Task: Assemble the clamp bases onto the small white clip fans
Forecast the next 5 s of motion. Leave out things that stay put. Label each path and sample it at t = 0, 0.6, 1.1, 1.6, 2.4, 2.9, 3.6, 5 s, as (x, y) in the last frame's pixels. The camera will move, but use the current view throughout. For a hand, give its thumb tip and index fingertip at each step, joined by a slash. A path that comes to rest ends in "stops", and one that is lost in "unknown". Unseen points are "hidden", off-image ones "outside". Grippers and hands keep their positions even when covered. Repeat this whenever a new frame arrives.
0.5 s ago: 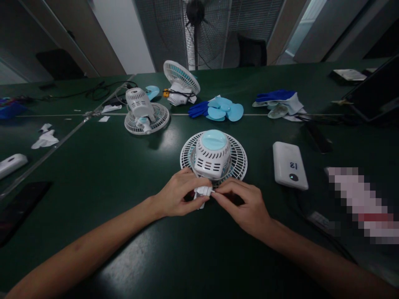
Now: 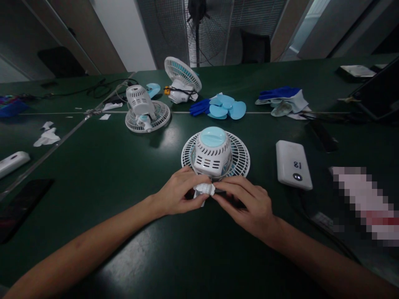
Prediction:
right hand: (218, 196)/(215, 186) (215, 197)/(214, 191) (213, 190)/(216, 201) (216, 197)/(214, 184) (214, 188)/(218, 207) (215, 201)/(215, 190) (216, 201)/(215, 193) (216, 198)/(213, 190)

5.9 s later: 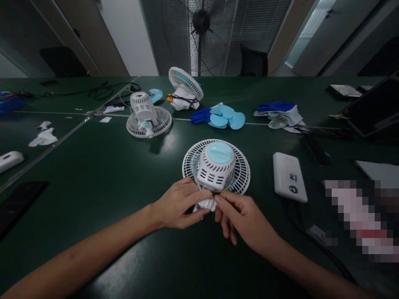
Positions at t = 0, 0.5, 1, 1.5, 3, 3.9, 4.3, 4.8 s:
white clip fan with blue cap: (216, 164) (217, 164) (217, 165) (217, 165) (216, 166) (216, 167) (217, 166) (141, 166)
left hand: (206, 211)/(213, 199) (204, 211)/(212, 199) (202, 209)/(211, 197) (204, 211)/(211, 199) (204, 212)/(213, 200) (203, 211)/(212, 202) (206, 212)/(214, 197) (118, 204)/(125, 181)
right hand: (216, 199)/(215, 213) (215, 200)/(214, 217) (214, 209)/(211, 202) (212, 204)/(210, 209) (218, 207)/(213, 203) (214, 213)/(213, 209) (214, 208)/(215, 229) (208, 219)/(209, 236)

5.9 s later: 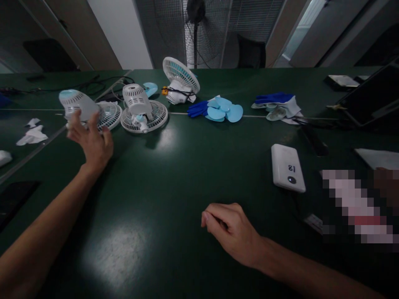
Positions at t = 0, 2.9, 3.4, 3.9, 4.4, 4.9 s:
white clip fan without cap: (142, 109) (211, 167) stops
white forked clamp bracket: hidden (125, 139) (139, 140) (146, 154) (158, 179) (187, 240)
light blue thumb screw: hidden (136, 143) (150, 143) (158, 196) (184, 267) (205, 235)
left hand: (111, 129)/(101, 114) (182, 204)/(196, 194) (146, 147)/(146, 136) (173, 189)/(170, 195) (212, 278)/(197, 264) (206, 268)/(206, 233)

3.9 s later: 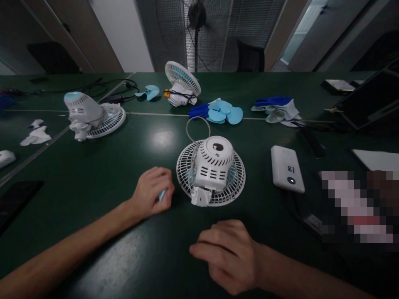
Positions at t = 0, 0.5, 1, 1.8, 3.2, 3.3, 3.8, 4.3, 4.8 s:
white forked clamp bracket: (149, 154) (162, 178) (192, 235) (177, 221) (188, 218) (189, 217) (192, 208) (193, 210) (189, 206)
light blue thumb screw: (162, 195) (189, 261) (208, 230) (221, 204) (216, 196) (216, 197) (213, 197) (202, 200) (197, 196)
left hand: (175, 189)/(172, 194) (215, 274)/(200, 262) (208, 265)/(209, 231) (183, 230)/(178, 223) (195, 245)/(192, 226) (197, 244)/(193, 226) (195, 227)/(194, 211) (198, 230)/(197, 212) (191, 218)/(195, 193)
right hand: (210, 258)/(193, 254) (206, 274)/(190, 253) (214, 232)/(212, 226) (222, 212)/(228, 209) (219, 205)/(222, 198) (219, 206)/(222, 200) (216, 208)/(216, 206) (217, 217)/(203, 210) (216, 216)/(201, 203)

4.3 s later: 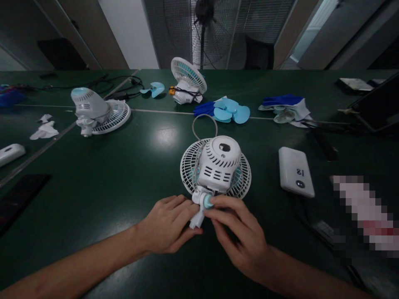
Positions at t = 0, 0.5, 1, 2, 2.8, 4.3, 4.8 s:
white forked clamp bracket: (199, 212) (194, 208) (187, 208) (201, 218) stops
light blue thumb screw: (208, 202) (202, 197) (200, 201) (207, 206) stops
left hand: (201, 231)/(200, 212) (195, 219)/(199, 193) (196, 214)/(205, 192) (204, 214)/(213, 197) (202, 215)/(212, 199) stops
right hand: (222, 219)/(208, 212) (220, 218)/(205, 204) (219, 220)/(203, 205) (214, 208)/(215, 214) (218, 210)/(208, 202) (221, 218)/(212, 214) (216, 215)/(207, 205)

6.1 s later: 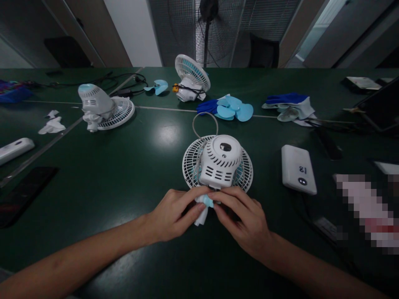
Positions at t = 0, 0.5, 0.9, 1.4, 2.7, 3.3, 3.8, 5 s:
left hand: (203, 208)/(213, 194) (204, 209)/(214, 196) (204, 209)/(213, 199) (204, 210)/(213, 199) (203, 210)/(212, 197) (203, 209)/(212, 198) (204, 210)/(212, 203) (205, 212)/(211, 203)
right hand: (218, 205)/(209, 196) (216, 205)/(212, 198) (215, 206)/(215, 201) (217, 208)/(217, 209) (220, 211)/(207, 200) (218, 209)/(207, 200) (213, 211)/(212, 205) (219, 215)/(206, 210)

